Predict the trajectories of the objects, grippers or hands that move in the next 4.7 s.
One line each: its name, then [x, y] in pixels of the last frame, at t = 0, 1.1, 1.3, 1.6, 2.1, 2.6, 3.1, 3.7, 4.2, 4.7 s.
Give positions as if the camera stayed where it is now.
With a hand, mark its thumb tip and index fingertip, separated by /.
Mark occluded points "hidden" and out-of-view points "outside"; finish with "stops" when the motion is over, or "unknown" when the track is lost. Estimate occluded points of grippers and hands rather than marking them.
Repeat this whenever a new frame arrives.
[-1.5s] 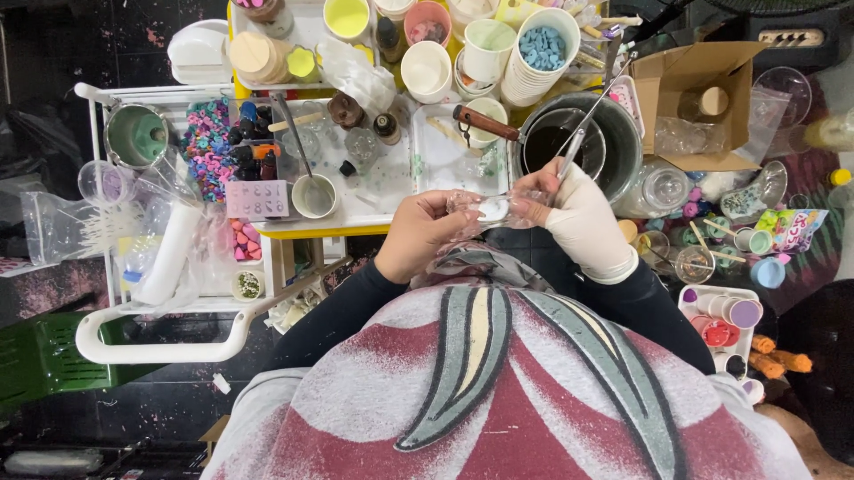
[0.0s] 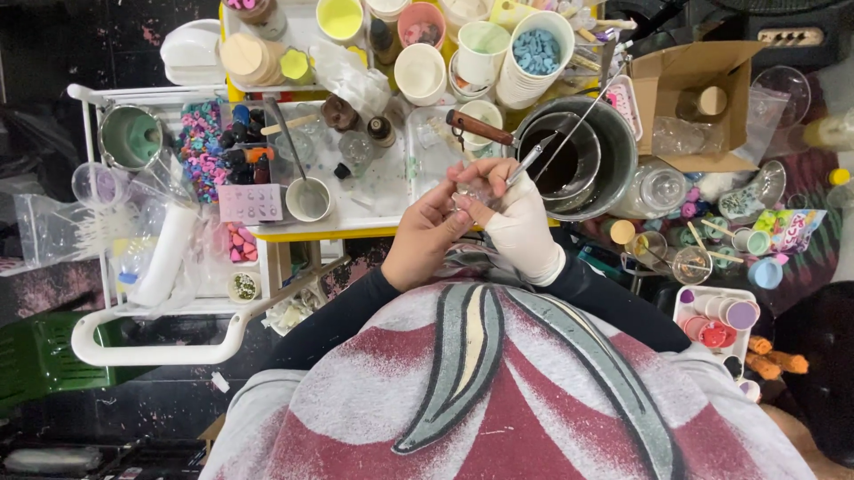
small clear plastic mold: [472, 196] [434, 174] [432, 177] [433, 181] [433, 185] [433, 187] [435, 189] [463, 212] [454, 211] [472, 203]
slim metal craft knife: [526, 161] [460, 200] [458, 201] [459, 203] [455, 205] [454, 205] [459, 214] [492, 179] [488, 180] [517, 166]
left hand: [466, 213]/[466, 169] [433, 187]/[425, 152] [436, 191]/[425, 154] [437, 197]/[425, 157] [434, 201]/[409, 152] [430, 201]/[392, 155] [423, 198]/[388, 156] [444, 217]/[431, 170] [454, 219]/[444, 177] [451, 213]/[441, 172]
right hand: [465, 202]/[496, 192] [474, 212]/[471, 221] [472, 212]/[469, 222] [469, 215]/[468, 224] [464, 217]/[466, 226] [461, 217]/[464, 225] [470, 219]/[477, 241] [452, 224]/[470, 204] [458, 211]/[480, 206] [477, 204]/[497, 200]

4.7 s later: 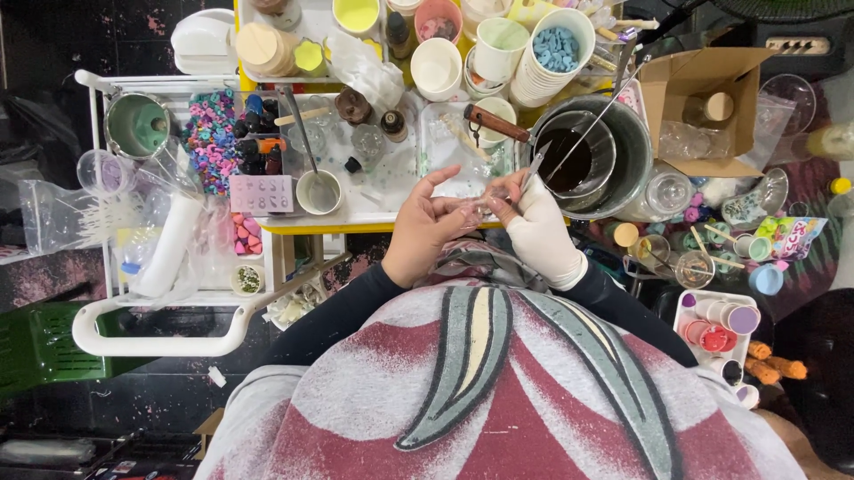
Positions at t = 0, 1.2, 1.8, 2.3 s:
small clear plastic mold: [486, 201] [541, 206] [496, 202] [450, 196]
slim metal craft knife: [534, 165] [610, 181] [571, 164] [514, 192]
left hand: [464, 211]/[455, 170] [466, 157]/[462, 119] [471, 203]/[486, 175] [445, 197]/[454, 176]
right hand: [491, 202]/[512, 199] [537, 215]/[575, 208] [501, 212]/[541, 200] [493, 211]/[506, 217]

